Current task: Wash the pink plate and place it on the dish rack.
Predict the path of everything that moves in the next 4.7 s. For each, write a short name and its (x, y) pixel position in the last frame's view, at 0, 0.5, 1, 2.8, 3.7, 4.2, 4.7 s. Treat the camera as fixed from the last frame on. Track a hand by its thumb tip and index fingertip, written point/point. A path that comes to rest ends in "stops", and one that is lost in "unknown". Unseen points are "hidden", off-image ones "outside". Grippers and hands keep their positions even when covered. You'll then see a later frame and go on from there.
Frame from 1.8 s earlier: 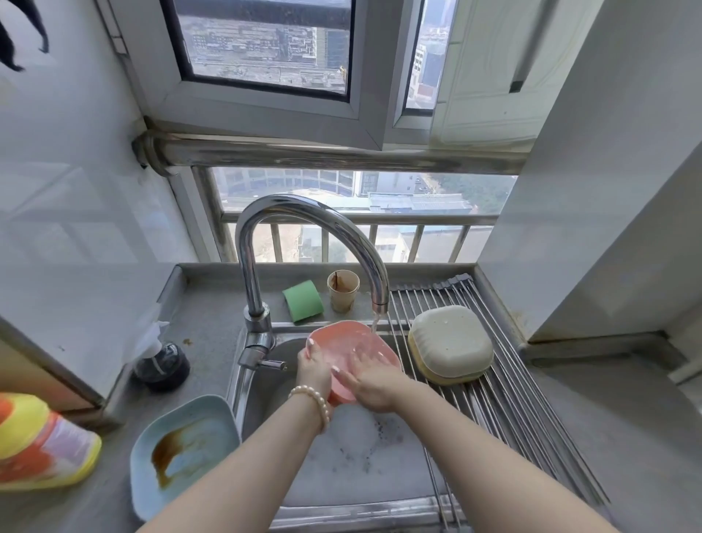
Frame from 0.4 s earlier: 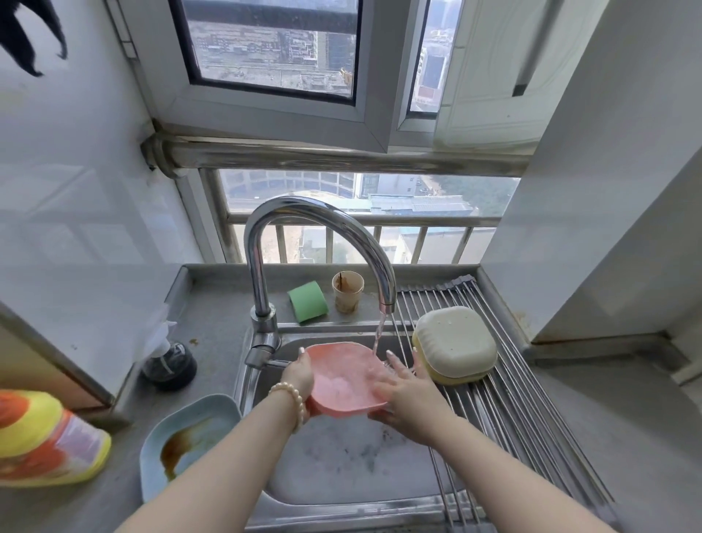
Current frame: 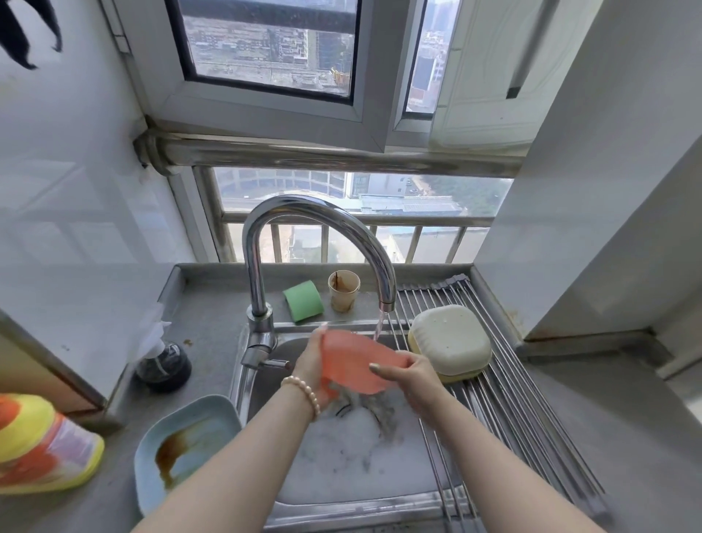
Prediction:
pink square plate: (358, 362) (357, 359) (368, 367) (351, 344) (367, 363) (379, 342) (388, 335)
left hand: (334, 319)/(344, 350) (316, 328)/(326, 350) (325, 314)/(323, 337) (308, 338)/(323, 348) (353, 302)/(364, 356) (337, 318)/(362, 337) (339, 320)/(364, 324)
right hand: (363, 370)/(374, 364) (376, 323)/(387, 324) (389, 312)/(392, 335) (343, 344)/(360, 324) (382, 315)/(379, 341) (353, 345)/(389, 321) (333, 323)/(355, 304)

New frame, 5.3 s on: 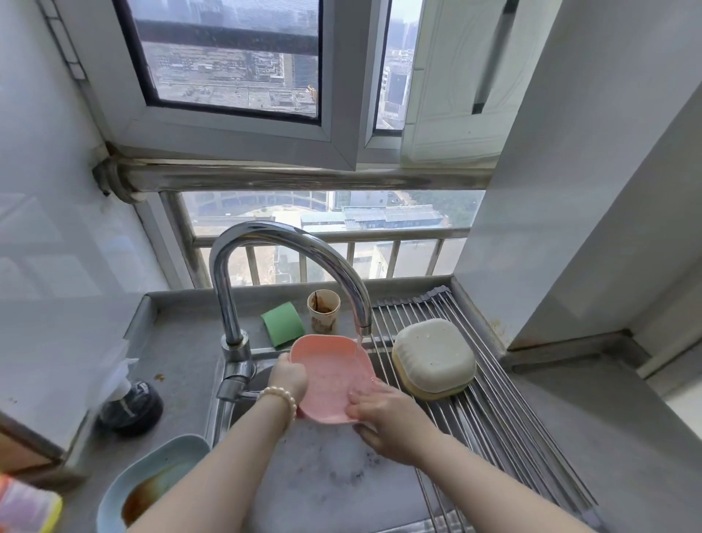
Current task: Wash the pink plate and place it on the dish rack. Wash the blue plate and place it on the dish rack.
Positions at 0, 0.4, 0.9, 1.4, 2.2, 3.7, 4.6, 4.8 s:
pink square plate: (331, 378) (344, 391) (338, 400) (372, 372) (428, 341) (437, 354) stops
blue square plate: (152, 486) (152, 486) (152, 486) (152, 486) (152, 486) (291, 451) (318, 415) (337, 408)
chrome faucet lever: (250, 395) (250, 395) (252, 390) (253, 386) (260, 377) stops
right hand: (359, 435)/(348, 422) (372, 374)/(346, 344) (367, 403)/(357, 377) (411, 374)/(403, 326) (464, 381)/(430, 336) (308, 459)/(309, 460) (317, 445)/(322, 428) (297, 433)/(305, 398)

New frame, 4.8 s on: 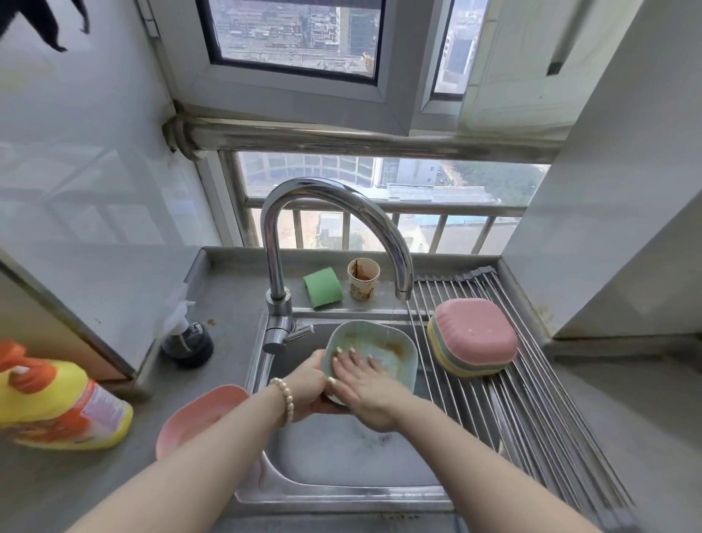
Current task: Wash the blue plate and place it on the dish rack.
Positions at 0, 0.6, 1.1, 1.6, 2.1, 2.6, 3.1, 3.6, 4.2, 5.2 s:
blue square plate: (371, 362) (355, 361) (356, 355) (357, 352) (356, 364) (358, 373) (359, 369) (359, 371) (358, 377) (363, 348)
left hand: (331, 395)/(348, 364) (313, 395)/(332, 358) (316, 360)/(328, 339) (352, 382)/(341, 370) (338, 372)/(339, 358) (339, 354)/(345, 362) (329, 350)/(340, 348) (316, 342)/(326, 338) (313, 350)/(333, 354) (315, 336)/(338, 345)
right hand: (329, 385)/(339, 356) (343, 412)/(343, 389) (337, 430)/(332, 394) (372, 432)/(364, 421) (394, 409)/(384, 408) (398, 395)/(388, 401) (376, 412)/(389, 416) (359, 414)/(366, 395) (358, 419)/(364, 413) (353, 399)/(339, 363)

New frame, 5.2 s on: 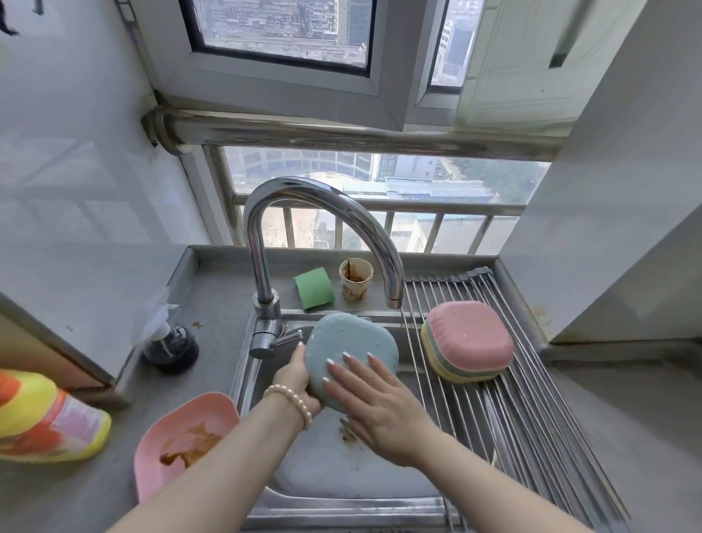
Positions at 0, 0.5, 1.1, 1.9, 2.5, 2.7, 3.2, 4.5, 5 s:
blue square plate: (351, 358) (364, 385) (379, 387) (351, 368) (367, 371) (362, 367) (350, 374) (375, 374) (377, 362)
left hand: (304, 341)/(328, 351) (341, 328)/(338, 349) (363, 324)/(353, 359) (315, 357)/(337, 362) (335, 365)/(351, 360) (325, 354)/(357, 363) (313, 365)/(332, 371) (347, 379)/(358, 381) (343, 357)/(365, 363)
right hand: (341, 410)/(327, 372) (390, 329)/(381, 348) (390, 316)/(388, 344) (379, 313)/(371, 339) (337, 394)/(356, 347) (316, 423)/(315, 374) (303, 411)/(304, 388) (354, 378)/(390, 356) (363, 368)/(383, 350)

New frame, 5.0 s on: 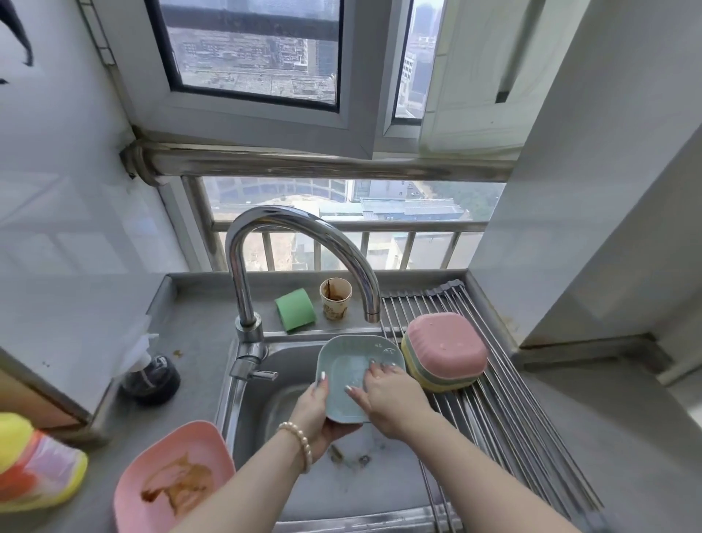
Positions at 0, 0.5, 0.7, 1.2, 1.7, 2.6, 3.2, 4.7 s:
blue square plate: (360, 377) (344, 399) (316, 412) (326, 359) (288, 393) (293, 395) (310, 418) (308, 431)
pink square plate with sauce stains: (174, 484) (174, 484) (174, 484) (174, 484) (174, 484) (395, 382) (340, 395) (331, 398)
chrome faucet lever: (262, 375) (262, 375) (262, 375) (267, 349) hidden hidden (270, 360) (270, 360)
left hand: (327, 374)/(348, 378) (316, 382)/(322, 395) (299, 382)/(293, 399) (300, 343)/(302, 354) (266, 379)/(256, 391) (247, 403)/(275, 354) (300, 391)/(307, 414) (296, 374)/(303, 420)
right hand: (347, 383)/(366, 364) (386, 388)/(378, 370) (387, 394)/(373, 384) (394, 395)/(385, 387) (284, 447)/(290, 454) (439, 370)/(434, 365) (328, 414)/(356, 390) (316, 447)/(335, 435)

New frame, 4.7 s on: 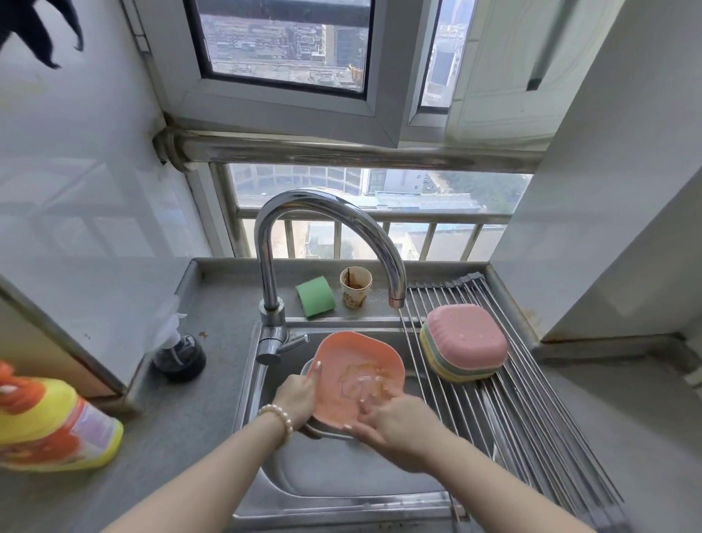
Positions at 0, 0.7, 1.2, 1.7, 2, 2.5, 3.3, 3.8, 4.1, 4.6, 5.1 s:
blue square plate: (329, 412) (335, 402) (323, 423) (320, 418) (319, 415) (317, 410) (324, 416) (336, 420) (344, 421) (348, 407) (338, 369)
pink square plate with sauce stains: (356, 379) (364, 375) (353, 386) (357, 381) (363, 381) (354, 388) (369, 403) (382, 399) (365, 392) (403, 371) (384, 409)
left hand: (318, 357)/(324, 402) (326, 351)/(330, 386) (325, 386)/(324, 387) (321, 356)/(325, 378) (324, 349)/(327, 378) (323, 352)/(321, 366) (328, 365)/(330, 389) (332, 350)/(347, 391) (322, 348)/(328, 389) (331, 350)/(339, 400) (366, 381)/(350, 411)
right hand: (340, 425)/(355, 417) (359, 430)/(352, 423) (361, 462)/(348, 454) (344, 427)/(359, 436) (324, 446)/(334, 421) (393, 427)/(386, 438) (332, 460)/(339, 422) (313, 413)/(319, 369) (380, 427)/(384, 428) (441, 344)/(433, 350) (415, 355)/(410, 367)

